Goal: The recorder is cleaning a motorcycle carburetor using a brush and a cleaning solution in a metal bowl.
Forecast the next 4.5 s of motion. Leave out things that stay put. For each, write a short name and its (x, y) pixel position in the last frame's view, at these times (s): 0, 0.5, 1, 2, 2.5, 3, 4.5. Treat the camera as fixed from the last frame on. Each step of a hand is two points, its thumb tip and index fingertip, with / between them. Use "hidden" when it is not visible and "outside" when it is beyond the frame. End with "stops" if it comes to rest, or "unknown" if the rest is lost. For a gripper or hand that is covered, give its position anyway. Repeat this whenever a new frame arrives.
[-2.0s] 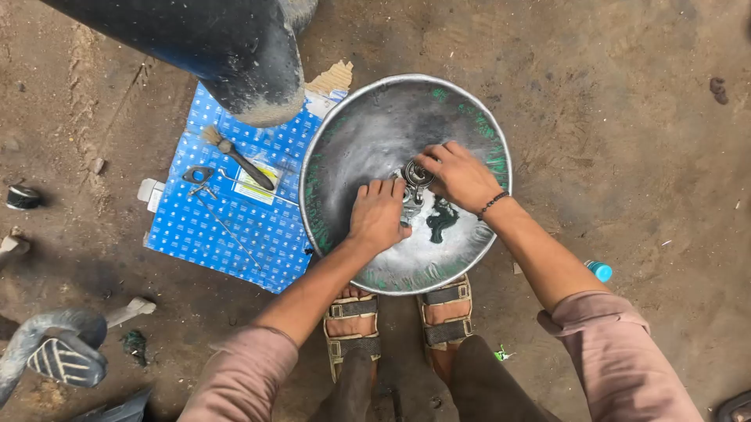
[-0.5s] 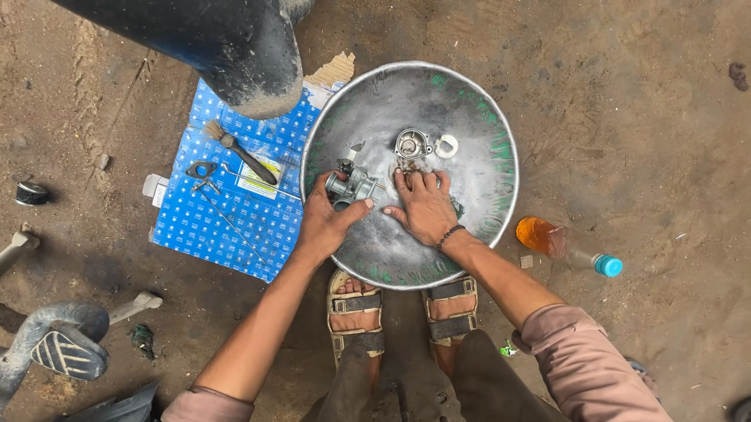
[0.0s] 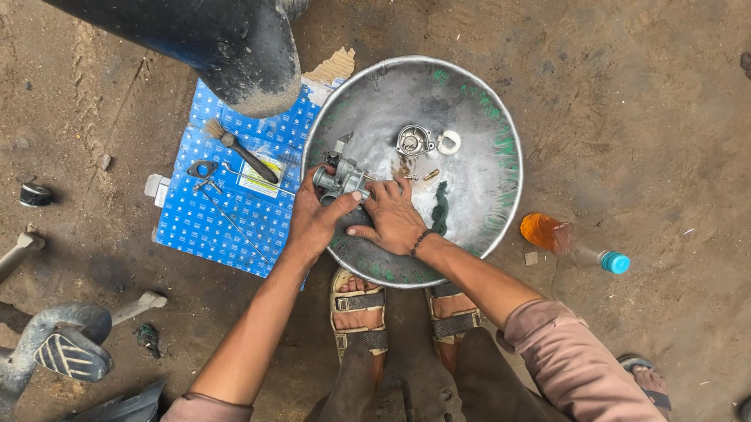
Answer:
grey metal carburetor body: (344, 179) (338, 179) (352, 194) (378, 213) (378, 204) (391, 212) (402, 230)
dark green scouring pad: (440, 209) (440, 209) (398, 166) (407, 172) (413, 206) (410, 197) (416, 216)
left hand: (357, 196)/(339, 170) (352, 196)/(338, 172) (352, 198)/(349, 184) (358, 194)/(377, 196) (360, 189)/(372, 188) (370, 200)/(387, 195) (387, 207)/(412, 216)
right hand: (349, 234)/(364, 200) (388, 204)/(382, 181) (412, 178)/(405, 168) (424, 185)/(413, 176) (422, 215)/(421, 203) (418, 201)/(417, 193) (421, 217)/(412, 197)

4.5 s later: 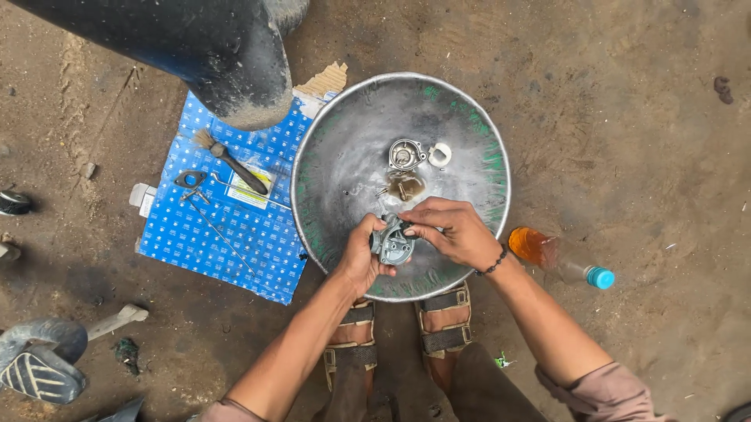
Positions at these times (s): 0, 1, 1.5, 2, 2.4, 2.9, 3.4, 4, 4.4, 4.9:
grey metal carburetor body: (393, 241) (394, 238) (389, 215) (385, 213) (384, 213) (377, 206) stops
dark green scouring pad: (407, 227) (400, 210) (412, 212) (404, 208) (396, 204) (392, 219) (382, 223) (389, 213) (402, 219) (401, 221)
left hand: (378, 219)/(403, 227) (386, 214)/(399, 229) (392, 210)/(383, 196) (385, 207)/(385, 200) (376, 201)/(380, 202) (365, 196)/(371, 195) (373, 205)/(374, 200) (370, 204)/(370, 204) (376, 207)/(363, 195) (374, 207)/(365, 199)
right hand: (411, 229)/(402, 209) (421, 236)/(403, 222) (418, 209)/(415, 209) (401, 211)/(401, 197) (402, 232)/(394, 217) (404, 243)/(403, 231) (391, 233)/(383, 214) (397, 224)/(398, 210) (399, 225)/(400, 190) (409, 222)/(405, 208)

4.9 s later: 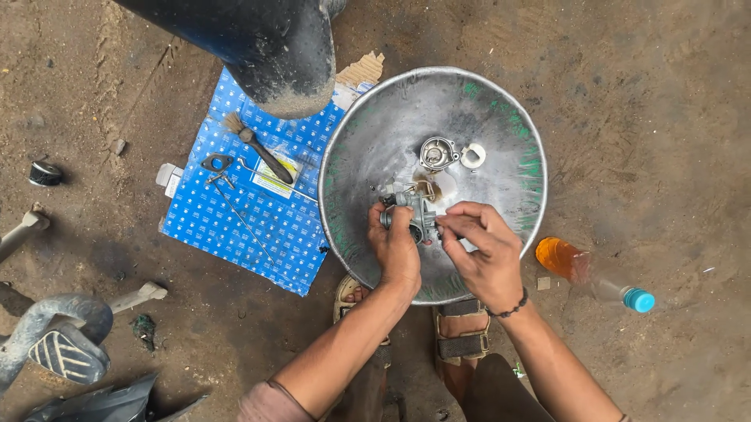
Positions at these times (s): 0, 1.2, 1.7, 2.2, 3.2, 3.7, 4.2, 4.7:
dark green scouring pad: (439, 231) (418, 244) (436, 233) (429, 241) (427, 218) (454, 204) (430, 222) hidden
left hand: (407, 212)/(398, 203) (382, 196)/(411, 203) (391, 199)/(414, 198) (396, 206)/(403, 187) (394, 206)/(415, 208) (384, 197)/(414, 202) (398, 200)/(415, 200) (401, 209)/(413, 204)
right hand: (445, 232)/(443, 217) (423, 258)/(420, 244) (451, 258)/(436, 235) (446, 234)/(457, 231) (429, 240)/(432, 202) (461, 206)/(467, 188) (443, 237)/(436, 214) (437, 263)/(426, 225)

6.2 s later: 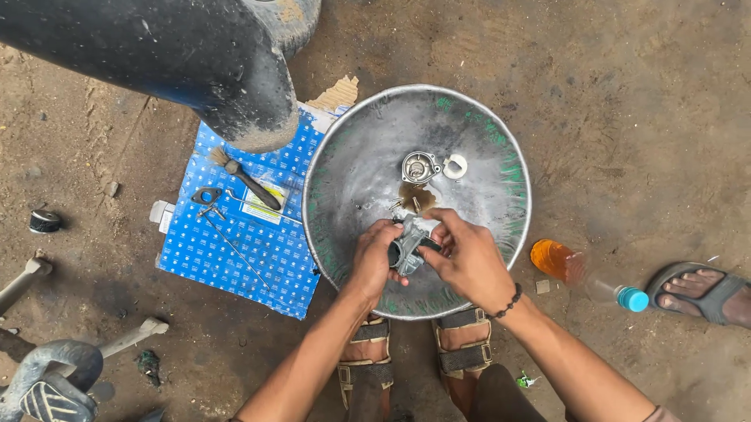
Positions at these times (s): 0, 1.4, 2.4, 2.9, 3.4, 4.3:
grey metal carburetor body: (410, 244) (405, 243) (406, 241) (411, 238) (418, 242) (404, 229)
dark green scouring pad: (429, 245) (428, 248) (430, 254) (425, 247) (436, 251) (446, 232)
left hand: (396, 225)/(408, 232) (390, 225)/(405, 217) (389, 220)/(408, 223) (392, 220)/(410, 227) (402, 223)/(421, 234) (385, 218)/(400, 217)
right hand: (419, 253)/(427, 215) (453, 251)/(460, 248) (433, 272)/(433, 257) (420, 259)/(432, 236) (438, 266)/(461, 257) (448, 244)/(469, 226)

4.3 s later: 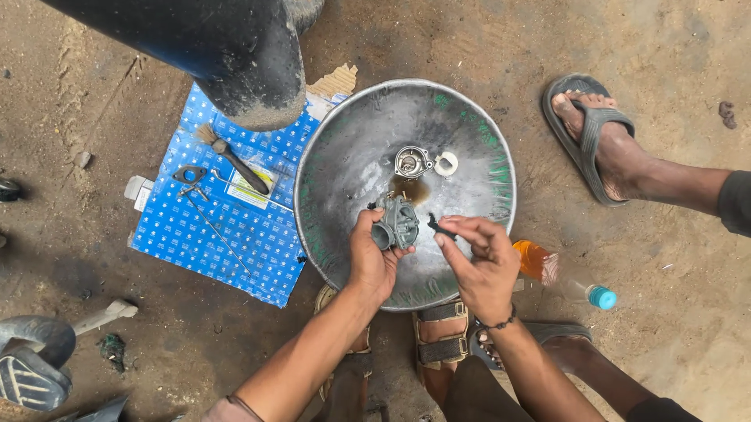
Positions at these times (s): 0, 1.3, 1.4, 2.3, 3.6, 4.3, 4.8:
grey metal carburetor body: (395, 223) (371, 219) (376, 221) (372, 216) (389, 208) (388, 220) (383, 218)
dark green scouring pad: (440, 226) (410, 188) (401, 195) (405, 196) (415, 224) (410, 228) (405, 225)
left hand: (377, 210)/(392, 210) (365, 204)/(373, 200) (371, 207)/(375, 192) (372, 204)/(364, 193) (400, 197)/(384, 194) (396, 203)/(384, 203) (392, 199)/(378, 198)
right hand: (441, 238)/(463, 222) (422, 193)/(416, 179) (418, 207)/(405, 192) (420, 206)/(415, 201) (409, 261)/(412, 271) (435, 244)/(420, 233) (408, 239)/(404, 232)

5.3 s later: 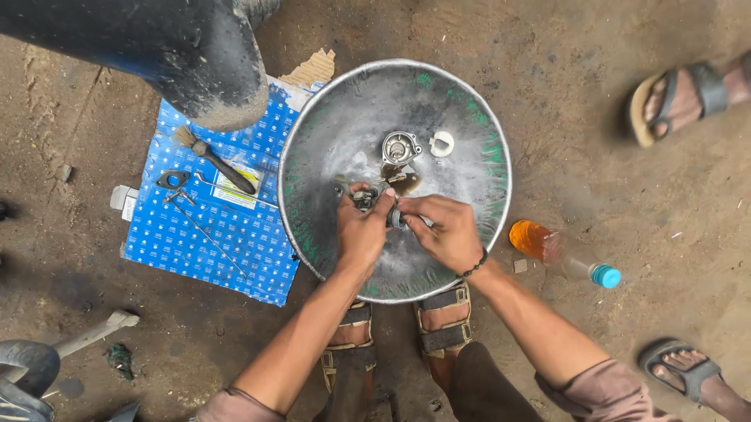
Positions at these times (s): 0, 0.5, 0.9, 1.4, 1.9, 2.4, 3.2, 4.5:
dark green scouring pad: (399, 215) (401, 216) (407, 207) (406, 209) (406, 214) (401, 214) (387, 229) (413, 201)
left hand: (392, 193)/(377, 189) (386, 189)/(370, 180) (375, 186)/(363, 181) (385, 193)/(372, 187) (386, 191)/(372, 185) (380, 188)/(368, 185) (382, 196)/(367, 189) (371, 188)/(372, 181)

